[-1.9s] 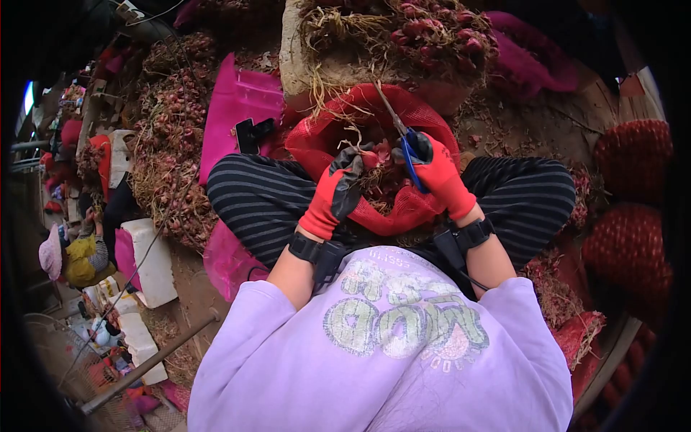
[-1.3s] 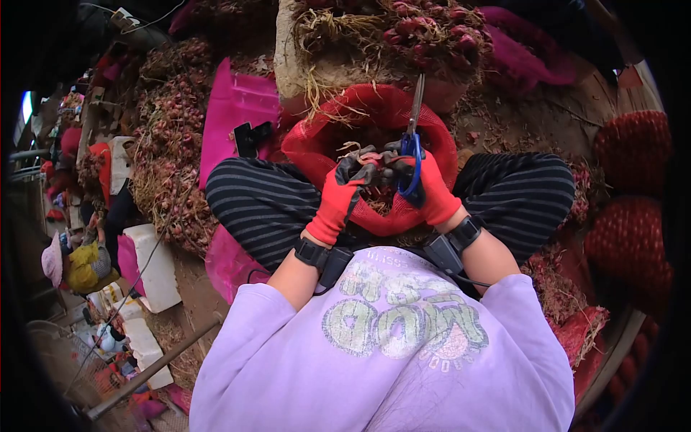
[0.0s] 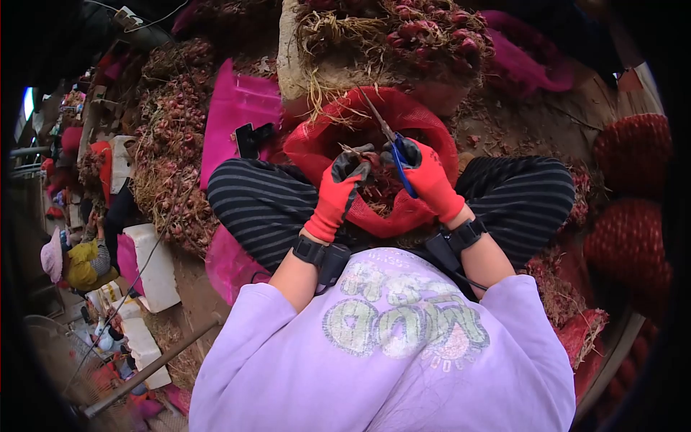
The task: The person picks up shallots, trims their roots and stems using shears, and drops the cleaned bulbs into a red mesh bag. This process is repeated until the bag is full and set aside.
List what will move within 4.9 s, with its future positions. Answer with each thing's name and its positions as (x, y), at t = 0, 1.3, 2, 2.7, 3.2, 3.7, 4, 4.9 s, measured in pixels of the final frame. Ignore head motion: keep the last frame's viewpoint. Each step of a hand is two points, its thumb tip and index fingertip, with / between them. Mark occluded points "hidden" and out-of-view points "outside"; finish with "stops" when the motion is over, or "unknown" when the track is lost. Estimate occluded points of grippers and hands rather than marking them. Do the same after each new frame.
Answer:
blue-handled shears: (391, 136) (408, 141) (400, 150) (389, 154) (392, 157) (390, 161) (397, 159) (392, 142)
small red shallot cluster: (367, 158) (346, 161) (361, 158) (369, 164) (338, 144) (332, 147) (345, 154) (371, 169)
left hand: (364, 170)/(367, 152) (358, 167)/(350, 154) (355, 161)/(355, 143) (363, 171)/(369, 160) (323, 153)/(330, 139) (324, 150)/(329, 139) (337, 155)/(343, 143) (379, 179)/(376, 163)
right hand: (390, 160)/(390, 146) (399, 169)/(405, 154) (398, 168)/(401, 159) (379, 176)/(386, 151) (390, 175)/(400, 151) (395, 179)/(405, 157) (403, 175)/(413, 153) (386, 168)/(386, 151)

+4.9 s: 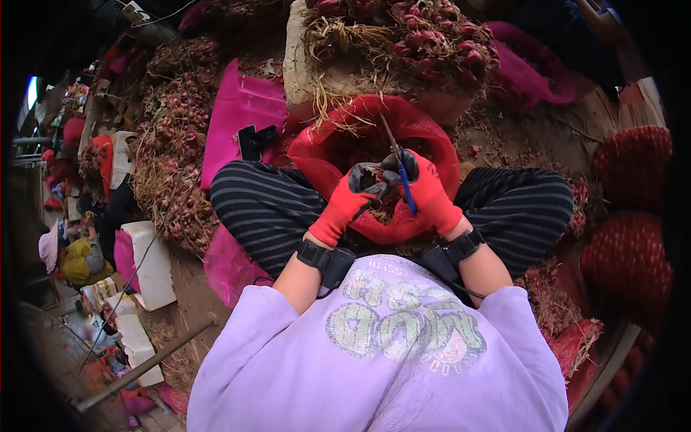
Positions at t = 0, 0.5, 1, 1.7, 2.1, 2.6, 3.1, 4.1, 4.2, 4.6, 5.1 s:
blue-handled shears: (396, 151) (408, 150) (383, 158) (376, 175) (406, 160) (411, 144) (406, 149) (384, 164) (380, 176) (413, 147) (412, 144)
small red shallot cluster: (375, 177) (376, 175) (373, 175) (372, 191) (375, 175) (389, 169) (380, 181) (374, 175) (368, 187) (377, 175) (377, 174)
left hand: (382, 187)/(380, 170) (376, 182)/(377, 170) (363, 176)/(370, 172) (375, 199)/(375, 193) (367, 195)/(370, 185) (377, 179)/(373, 157) (375, 187)/(380, 175) (377, 184)/(375, 172) (377, 194)/(373, 181) (370, 179)/(373, 168) (373, 181)/(375, 168)
right hand: (389, 176)/(390, 160) (392, 173)/(393, 161) (379, 182)/(381, 165) (382, 191)/(381, 170) (390, 177)/(387, 159) (398, 171)/(390, 161) (400, 173)/(392, 168) (388, 184)/(386, 166) (387, 192)/(385, 178) (401, 165)/(396, 160) (406, 164)/(398, 159)

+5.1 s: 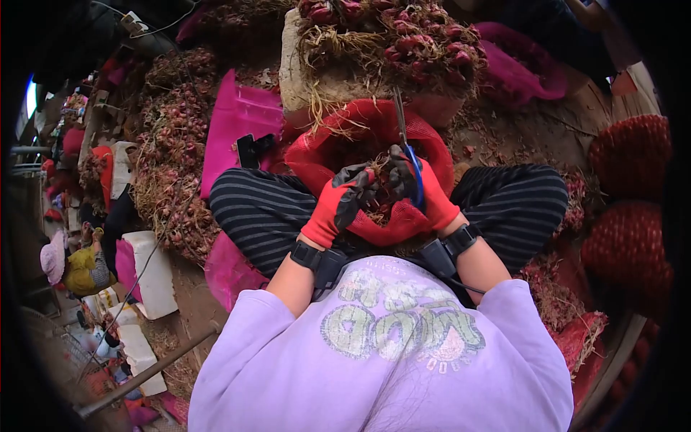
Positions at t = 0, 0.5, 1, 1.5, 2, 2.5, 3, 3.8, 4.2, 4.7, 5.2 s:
blue-handled shears: (405, 145) (402, 186) (399, 191) (413, 186) (403, 198) (404, 194) (406, 197) (411, 171) (400, 194) stops
small red shallot cluster: (371, 175) (359, 160) (363, 173) (362, 170) (344, 164) (357, 175) (359, 178) (364, 174) (349, 169) stops
left hand: (369, 182)/(369, 169) (356, 169)/(356, 153) (359, 184)/(362, 167) (357, 174)/(361, 159) (324, 164)/(338, 159) (347, 178)/(359, 176) (353, 178)/(362, 173) (372, 185)/(365, 160) (360, 177)/(345, 156) (359, 177)/(344, 158) (364, 178)/(351, 156)
right hand: (399, 164)/(392, 160) (399, 207)/(412, 186) (401, 215)/(413, 190) (406, 206)/(420, 188) (405, 215)/(416, 196) (404, 211)/(415, 193) (407, 214)/(417, 201) (403, 194)/(410, 187) (397, 211)/(410, 198) (397, 213)/(409, 197) (401, 207)/(411, 201)

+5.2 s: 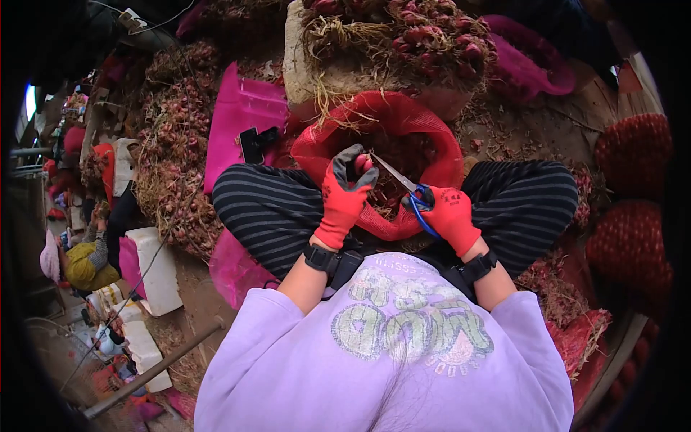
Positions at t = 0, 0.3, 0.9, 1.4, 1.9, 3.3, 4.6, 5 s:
blue-handled shears: (412, 188) (426, 153) (405, 157) (397, 162) (405, 158) (427, 134) (370, 63) (374, 62)
small red shallot cluster: (363, 163) (373, 164) (364, 165) (363, 168) (224, 261) hidden hidden hidden
small red shallot cluster: hidden hidden hidden hidden hidden hidden (333, 65) (295, 73)
shallot bunch with dry stalks: (347, 26) (347, 26) (347, 26) (347, 26) (347, 26) outside (342, 7) (340, 14)
left hand: (373, 173)/(359, 150) (369, 167)/(376, 153) (351, 165)/(364, 166) (350, 166)/(359, 157) (227, 261)/(225, 255) (325, 31)/(321, 25) (339, 75)/(315, 50) (304, 80)/(298, 63)
right hand: (411, 203)/(421, 196) (413, 185)/(417, 168) (406, 180)/(409, 162) (395, 189)/(393, 176) (412, 177)/(418, 154) (447, 150)/(446, 124) (372, 69)/(372, 73) (375, 65)/(368, 80)

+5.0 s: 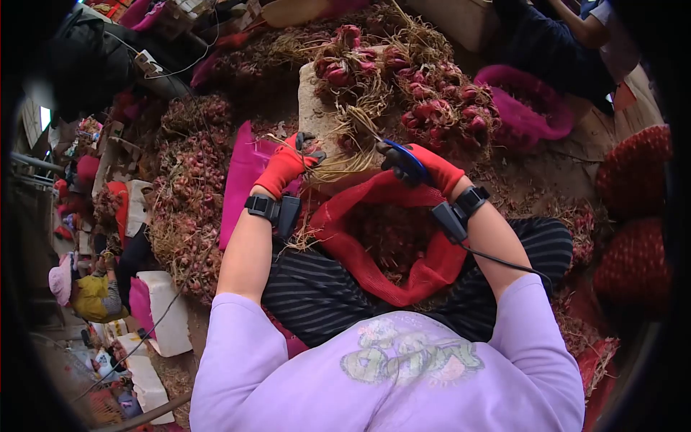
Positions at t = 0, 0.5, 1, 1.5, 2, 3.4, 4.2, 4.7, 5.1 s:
blue-handled shears: (387, 146) (357, 153) (447, 187) (437, 218) (452, 207) (434, 206) stops
small red shallot cluster: (311, 150) (313, 150) (218, 147) (417, 235) (416, 229) (415, 231) (416, 232) (419, 235) (416, 238)
left hand: (320, 158)/(314, 139) (314, 159)/(305, 136) (205, 149)/(230, 140) (417, 246)/(419, 233) (400, 240)/(406, 228) (407, 235)/(415, 227) (409, 245)/(418, 232) (410, 246)/(420, 234) (409, 248)/(419, 238)
right hand: (387, 150)/(381, 163) (366, 162)/(366, 175) (440, 203)/(441, 207) (429, 237)/(422, 232) (444, 223)/(429, 220) (425, 233)/(421, 219) stops

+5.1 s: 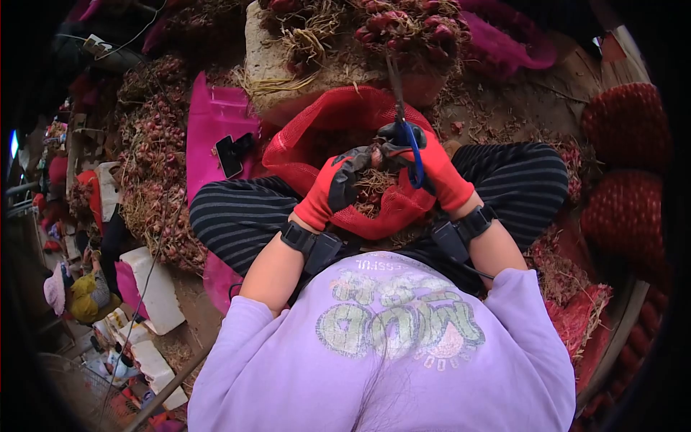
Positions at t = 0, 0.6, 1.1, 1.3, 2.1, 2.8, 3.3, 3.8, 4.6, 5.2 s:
blue-handled shears: (401, 117) (404, 112) (388, 124) (406, 114) (376, 163) (373, 157) (377, 163) (372, 167) (373, 163) (394, 129)
small red shallot cluster: (378, 157) (378, 153) (367, 151) (369, 154) (302, 129) (327, 137) (328, 145) (313, 134) (325, 143) (376, 166)
left hand: (371, 169)/(382, 157) (371, 157)/(380, 148) (360, 159)/(365, 145) (357, 151)/(361, 142) (285, 131)/(295, 125) (312, 145)/(320, 136) (313, 143)/(321, 140) (297, 143)/(300, 128) (313, 146)/(316, 134) (320, 142)/(330, 138)
right hand: (391, 149)/(385, 133) (395, 144)/(385, 131) (379, 153)/(377, 138) (389, 144)/(386, 130) (376, 187)/(384, 168) (373, 183)/(385, 151) (380, 182)/(389, 167) (372, 189)/(379, 175) (374, 186)/(382, 168) (382, 162)/(375, 163)

